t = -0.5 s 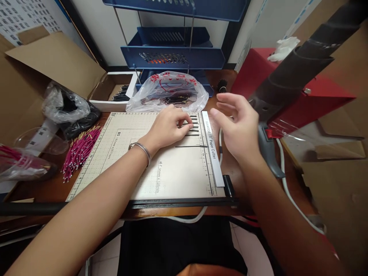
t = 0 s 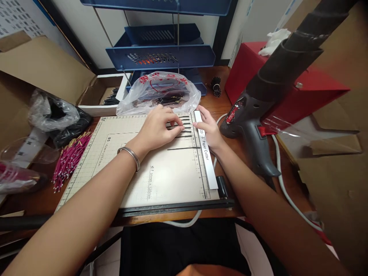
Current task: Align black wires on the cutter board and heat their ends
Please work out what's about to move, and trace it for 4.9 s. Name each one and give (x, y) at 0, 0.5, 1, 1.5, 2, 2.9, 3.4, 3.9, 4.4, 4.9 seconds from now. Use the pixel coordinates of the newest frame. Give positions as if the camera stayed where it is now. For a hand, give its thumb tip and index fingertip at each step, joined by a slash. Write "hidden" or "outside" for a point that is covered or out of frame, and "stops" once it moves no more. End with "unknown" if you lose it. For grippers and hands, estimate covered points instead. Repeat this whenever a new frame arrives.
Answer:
left hand: (183, 126)/(180, 129) (184, 129)/(180, 130) (193, 149)/(189, 149) (188, 145)/(183, 147) (187, 142)/(185, 145) (187, 134)/(184, 142) (188, 145)/(186, 146) (186, 143)/(186, 147) (188, 137)/(185, 143) (187, 145)/(185, 146)
right hand: (192, 123)/(194, 107) (194, 132)/(192, 107) (194, 132)/(195, 97) (194, 135)/(193, 104) (189, 143)/(192, 102) (190, 145)/(192, 102) (189, 145)/(193, 102) (189, 145)/(193, 102) (190, 146)/(193, 102) (195, 138)/(193, 100)

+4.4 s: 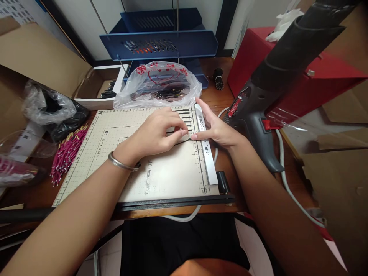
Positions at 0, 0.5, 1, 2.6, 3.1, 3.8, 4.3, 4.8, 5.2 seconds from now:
short black wire: (178, 143) (179, 138) (178, 135) stops
left hand: (187, 131)/(185, 137) (186, 140)/(185, 141) (183, 134)/(181, 137) (183, 134)/(180, 137) (184, 134)/(181, 136) (183, 133)/(181, 136) (184, 127)/(181, 130) stops
right hand: (189, 140)/(193, 95) (195, 132)/(193, 93) (192, 135)/(194, 94) (193, 136)/(188, 96) (192, 136)/(185, 98) (196, 134)/(188, 99) (193, 132)/(189, 98) stops

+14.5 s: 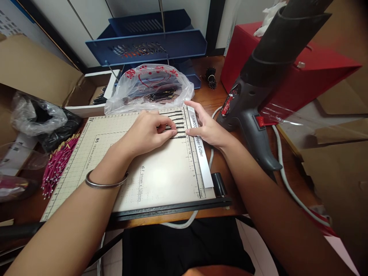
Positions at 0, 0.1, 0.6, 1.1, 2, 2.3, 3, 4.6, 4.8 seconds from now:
dark gray heat gun: (258, 75) (258, 75) (258, 75) (258, 75) (258, 75) (264, 74) (264, 64) hidden outside
left hand: (176, 131)/(174, 133) (176, 131)/(174, 134) (175, 131)/(174, 134) (172, 124)/(171, 129) (156, 95)/(153, 107) (157, 96)/(155, 107) (150, 101)/(151, 110) (148, 105)/(149, 113) (149, 106)/(149, 114)
right hand: (185, 134)/(181, 102) (186, 135)/(182, 103) (187, 133)/(182, 104) (187, 132)/(183, 104) (262, 98)/(254, 95) (248, 140)/(261, 118) (254, 104)/(237, 103) unknown

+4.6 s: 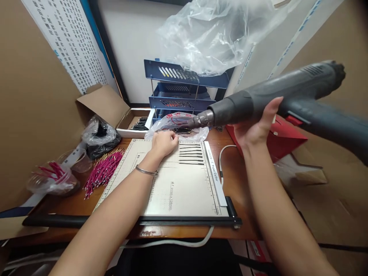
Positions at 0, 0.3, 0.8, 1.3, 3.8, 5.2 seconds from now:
dark gray heat gun: (276, 95) (276, 89) (266, 85) (258, 89) hidden hidden
left hand: (177, 137)/(175, 142) (177, 137)/(174, 142) (177, 137)/(173, 144) (178, 135)/(173, 143) (162, 126)/(155, 134) (161, 126)/(155, 135)
right hand: (275, 94)/(244, 99) (260, 94)/(254, 91) (246, 98)/(245, 89) (238, 93)/(242, 90) unknown

